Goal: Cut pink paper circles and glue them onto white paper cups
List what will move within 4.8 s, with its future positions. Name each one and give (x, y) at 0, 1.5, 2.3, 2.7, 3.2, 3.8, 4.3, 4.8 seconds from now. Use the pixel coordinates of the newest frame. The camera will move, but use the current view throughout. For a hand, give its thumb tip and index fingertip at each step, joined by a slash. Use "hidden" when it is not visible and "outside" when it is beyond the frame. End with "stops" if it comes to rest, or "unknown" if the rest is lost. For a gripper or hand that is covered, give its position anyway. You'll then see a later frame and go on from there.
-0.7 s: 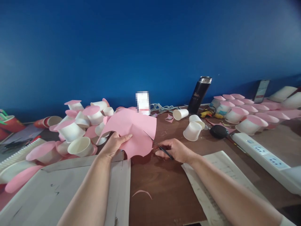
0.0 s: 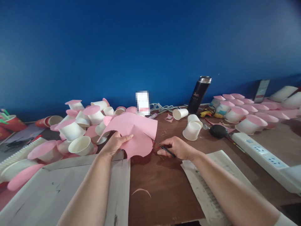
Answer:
pink paper sheet: (134, 132) (136, 134) (138, 134) (140, 135) (141, 135) (145, 126) (150, 126) (149, 126)
black scissors: (165, 148) (164, 147) (165, 150) (166, 151) (167, 152) (162, 140) (159, 146) (157, 143)
left hand: (133, 136)/(130, 140) (137, 138)/(134, 141) (136, 139)/(133, 143) (137, 141)/(136, 139) (137, 140)/(137, 137) (126, 126)/(131, 126) (142, 132)/(140, 129) (143, 135)/(142, 134)
right hand: (159, 153)/(160, 156) (159, 152)/(157, 153) (161, 156)/(158, 155) (162, 157)/(159, 156) (164, 157)/(160, 158) (159, 146)/(157, 144) (153, 150)/(152, 146) (153, 148)/(152, 148)

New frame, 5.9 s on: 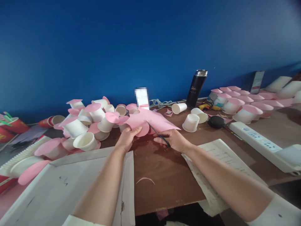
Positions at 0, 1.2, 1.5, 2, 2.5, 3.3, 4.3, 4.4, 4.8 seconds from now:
pink paper sheet: (150, 121) (151, 122) (152, 121) (154, 120) (154, 125) (152, 125) (152, 116) (152, 116) (148, 119)
left hand: (143, 128)/(142, 125) (144, 132)/(144, 129) (145, 134)/(146, 131) (144, 132)/(146, 130) (142, 126)/(143, 124) (142, 127)/(143, 126) (143, 129)/(142, 123) (143, 129)/(142, 124) (142, 127)/(142, 119)

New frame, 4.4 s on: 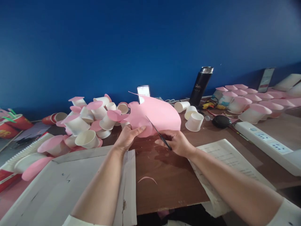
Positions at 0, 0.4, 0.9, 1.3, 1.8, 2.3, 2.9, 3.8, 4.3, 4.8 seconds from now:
pink paper sheet: (155, 115) (150, 118) (151, 119) (151, 120) (151, 122) (151, 123) (153, 124) (156, 123) (154, 126) (154, 126)
right hand: (156, 143)/(158, 142) (157, 142)/(154, 137) (157, 143)/(156, 139) (157, 142)/(155, 139) (157, 142)/(154, 137) (158, 142)/(155, 139) (157, 145)/(155, 141) (159, 145)/(155, 143) stops

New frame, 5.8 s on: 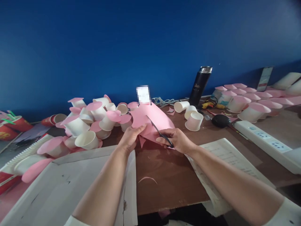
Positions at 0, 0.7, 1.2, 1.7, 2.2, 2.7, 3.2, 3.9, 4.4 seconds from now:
pink paper sheet: (152, 122) (156, 124) (156, 125) (156, 125) (156, 125) (157, 124) (157, 121) (158, 126) (158, 127)
left hand: (146, 124)/(147, 119) (146, 124)/(148, 120) (144, 123)/(145, 120) (144, 124)/(145, 121) (143, 125)/(144, 123) (142, 124)/(142, 123) (147, 123)/(148, 123) (148, 129)/(148, 128) (146, 130)/(146, 129)

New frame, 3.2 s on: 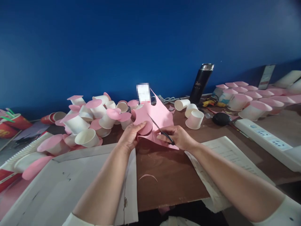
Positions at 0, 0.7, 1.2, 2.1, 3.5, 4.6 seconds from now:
pink paper sheet: (158, 119) (158, 124) (158, 125) (159, 126) hidden (159, 129)
left hand: (147, 121)/(148, 121) (148, 127)/(149, 125) (146, 128)/(147, 127) (144, 126)/(144, 122) unknown

